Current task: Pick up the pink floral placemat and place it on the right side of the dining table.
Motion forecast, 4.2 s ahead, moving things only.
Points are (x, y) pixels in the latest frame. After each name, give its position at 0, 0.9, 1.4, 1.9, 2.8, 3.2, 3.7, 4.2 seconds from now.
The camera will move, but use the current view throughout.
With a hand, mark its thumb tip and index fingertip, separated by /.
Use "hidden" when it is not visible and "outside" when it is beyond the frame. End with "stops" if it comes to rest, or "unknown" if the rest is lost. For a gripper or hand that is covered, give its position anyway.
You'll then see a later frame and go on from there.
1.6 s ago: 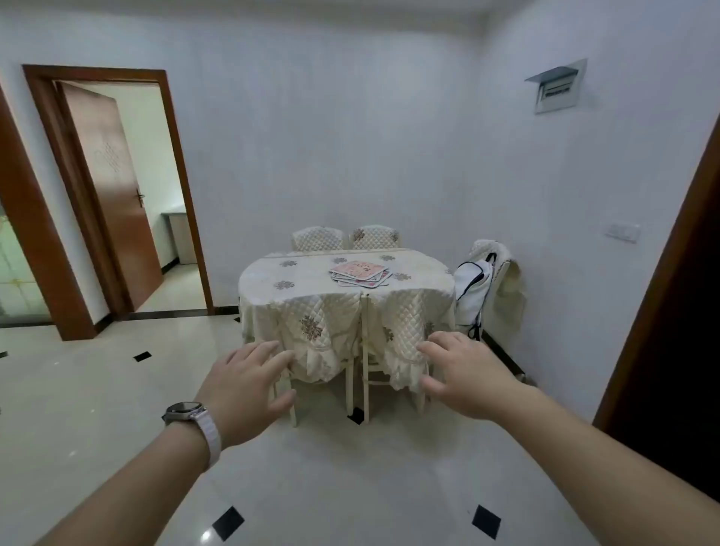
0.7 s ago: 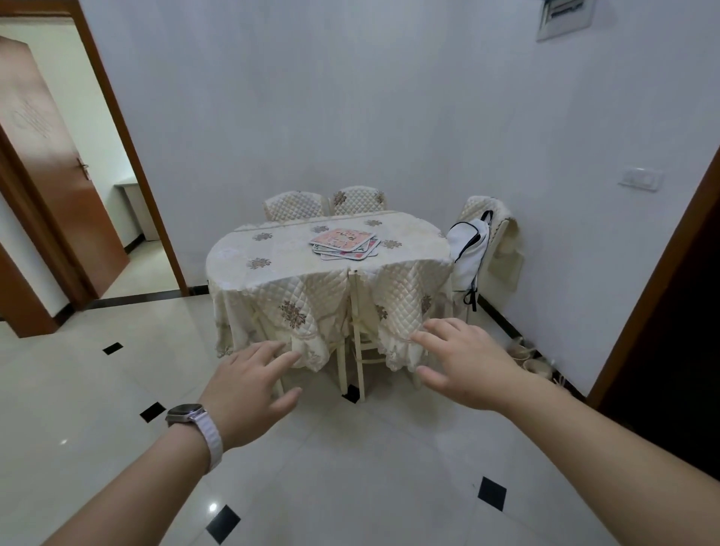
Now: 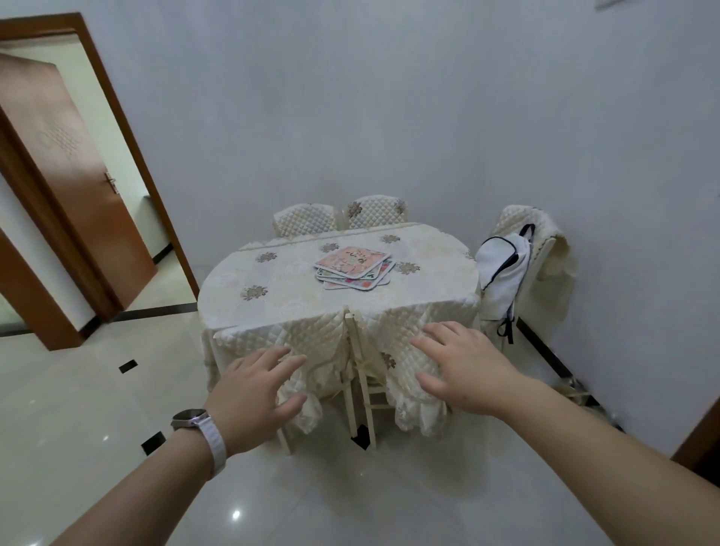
pink floral placemat: (352, 261) (352, 261) (352, 261) (352, 261) (352, 261) (352, 260) (352, 263) (358, 283)
left hand: (305, 393)/(302, 361) (296, 275)/(298, 267) (316, 258)/(315, 253) (341, 244)/(336, 243) (340, 263)/(340, 271) (344, 267)/(343, 267) (346, 272)/(341, 270) (338, 286)/(337, 279)
right hand: (416, 369)/(408, 333) (363, 267)/(365, 253) (380, 247)/(382, 244) (390, 234)/(388, 235) (376, 266)/(380, 266) (370, 262)/(374, 264) (371, 264)/(377, 268) (393, 271)/(394, 272)

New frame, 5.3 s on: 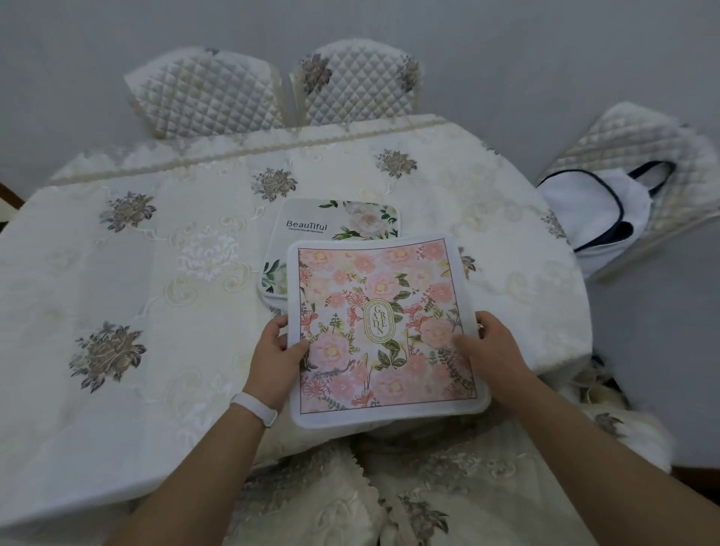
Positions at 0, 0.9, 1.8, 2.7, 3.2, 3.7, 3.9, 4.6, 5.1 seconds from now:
pink floral placemat: (382, 326) outside outside (624, 193) (527, 199) (500, 197) (493, 204) (485, 212) (484, 213)
left hand: (306, 341)/(302, 321) (684, 356)/(675, 325) outside (590, 201)/(583, 190) (535, 218)/(522, 208) (531, 222)/(522, 216) (530, 226)/(517, 226) (558, 219)/(527, 238) (569, 223)/(537, 236)
right hand: (455, 335)/(456, 325) outside outside (711, 184)/(712, 174) (578, 164)/(572, 157) (526, 150)/(519, 148) (513, 154)/(505, 154) (514, 174)/(497, 167) (532, 180)/(502, 169)

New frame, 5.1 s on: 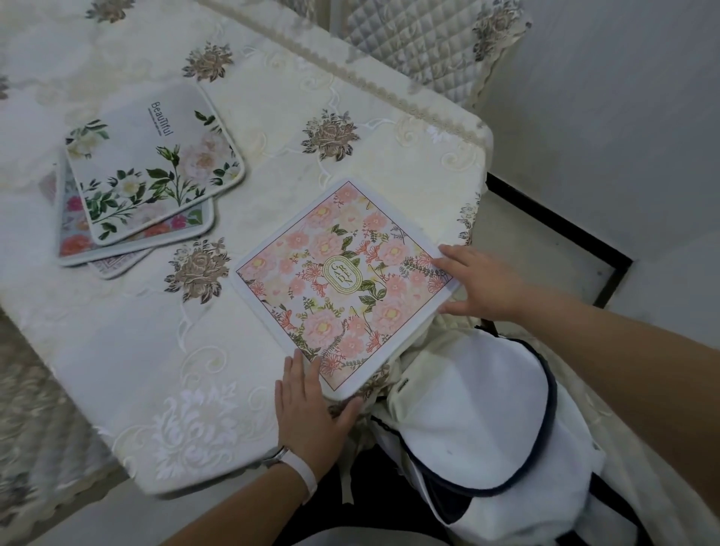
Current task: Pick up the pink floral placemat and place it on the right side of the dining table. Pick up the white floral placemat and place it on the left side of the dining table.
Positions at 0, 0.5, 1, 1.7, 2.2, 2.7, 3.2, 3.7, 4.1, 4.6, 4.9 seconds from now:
left hand: (359, 396)/(318, 359) (354, 392)/(330, 364) (352, 395)/(330, 366) (151, 425)/(154, 402) outside outside outside outside outside outside outside
right hand: (438, 309)/(434, 259) (441, 303)/(433, 255) (439, 299)/(432, 251) (261, 322)/(274, 302) outside outside outside outside outside outside outside

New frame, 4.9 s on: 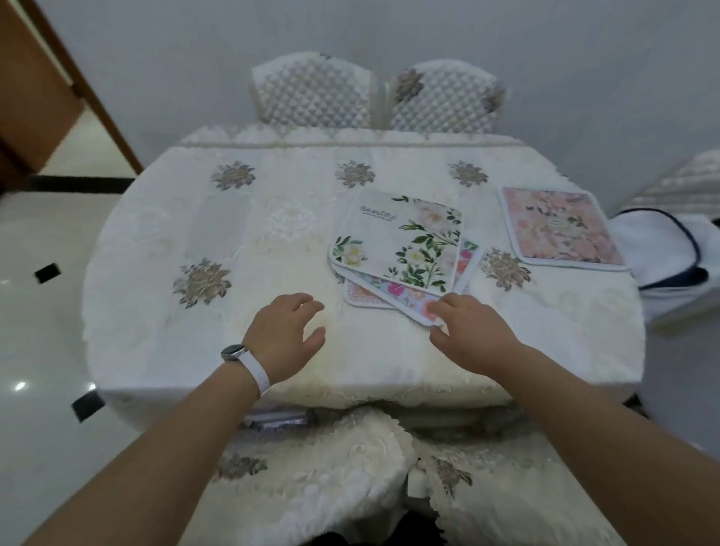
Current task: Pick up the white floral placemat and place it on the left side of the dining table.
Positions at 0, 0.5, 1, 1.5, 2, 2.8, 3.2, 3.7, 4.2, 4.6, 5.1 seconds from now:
white floral placemat with "Beautiful" text: (398, 239) (398, 239) (399, 240) (399, 242) (399, 270) (390, 288) (346, 317) (188, 406) outside outside outside
left hand: (320, 329)/(316, 314) (345, 282)/(343, 274) (346, 257)/(340, 243) (350, 240)/(342, 221) (346, 280)/(344, 272) (304, 320)/(300, 299) (249, 395)/(237, 370) outside/(13, 526) outside outside outside
right hand: (433, 323)/(429, 309) (453, 288)/(453, 277) (441, 268)/(448, 259) (449, 255)/(461, 248) (459, 282)/(459, 274) (475, 305)/(474, 299) (452, 346)/(452, 324) (296, 410)/(288, 393) outside outside outside

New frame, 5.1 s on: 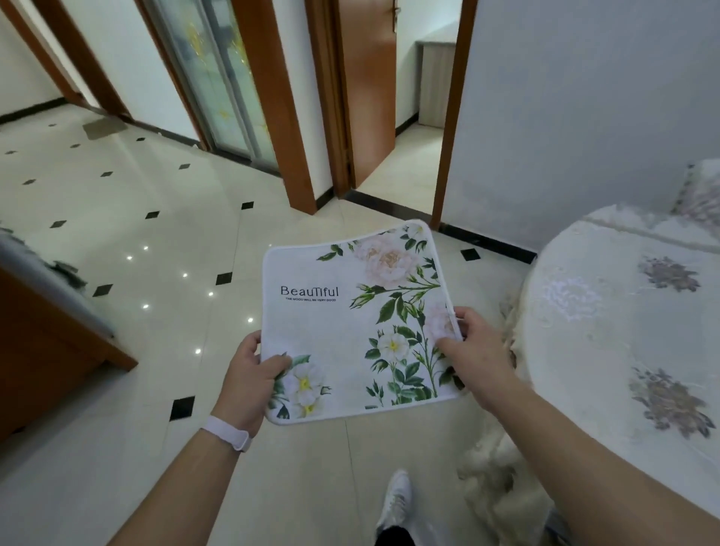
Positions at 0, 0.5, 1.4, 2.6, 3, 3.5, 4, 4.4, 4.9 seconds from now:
white floral placemat with "Beautiful" text: (358, 324) (383, 215) (443, 132) (623, 81) (674, 70) outside outside outside outside
left hand: (288, 359)/(281, 339) (325, 231)/(323, 216) (402, 135)/(405, 127) (577, 81)/(582, 73) (634, 73)/(644, 64) (693, 84)/(709, 73) outside outside outside
right hand: (440, 337)/(438, 317) (443, 231)/(447, 220) (475, 149)/(481, 138) (647, 103)/(660, 93) (693, 85)/(705, 79) outside outside outside outside

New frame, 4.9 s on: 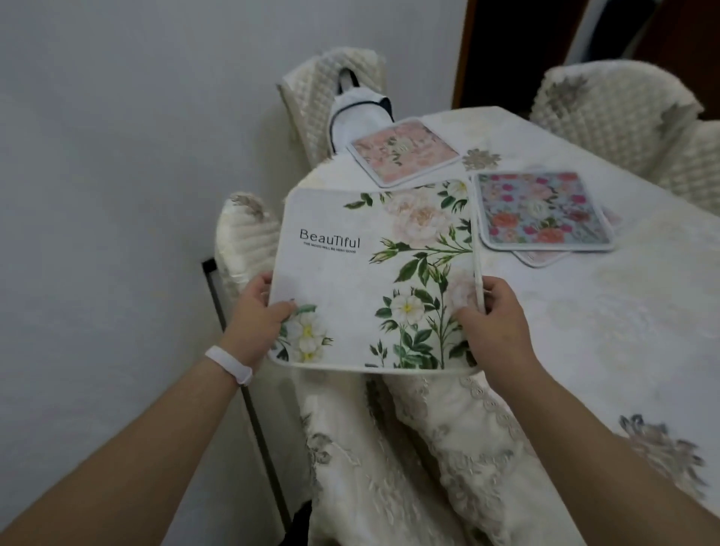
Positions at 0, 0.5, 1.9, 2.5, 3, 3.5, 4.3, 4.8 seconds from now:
white floral placemat with "Beautiful" text: (379, 277) (353, 224) (341, 218) (351, 224) (355, 229) stops
left hand: (296, 306)/(289, 281) (294, 230)/(296, 211) (303, 206)/(310, 193) (319, 208)/(328, 201) (320, 210)/(331, 204) (310, 219)/(312, 215) (299, 240)/(323, 212) (300, 240)/(324, 214)
right hand: (459, 302)/(463, 286) (406, 253)/(414, 240) (367, 254)/(379, 244) (364, 263)/(376, 260) (364, 272)/(377, 271) (362, 275)/(380, 273) (331, 288)/(375, 273) (332, 290)/(374, 273)

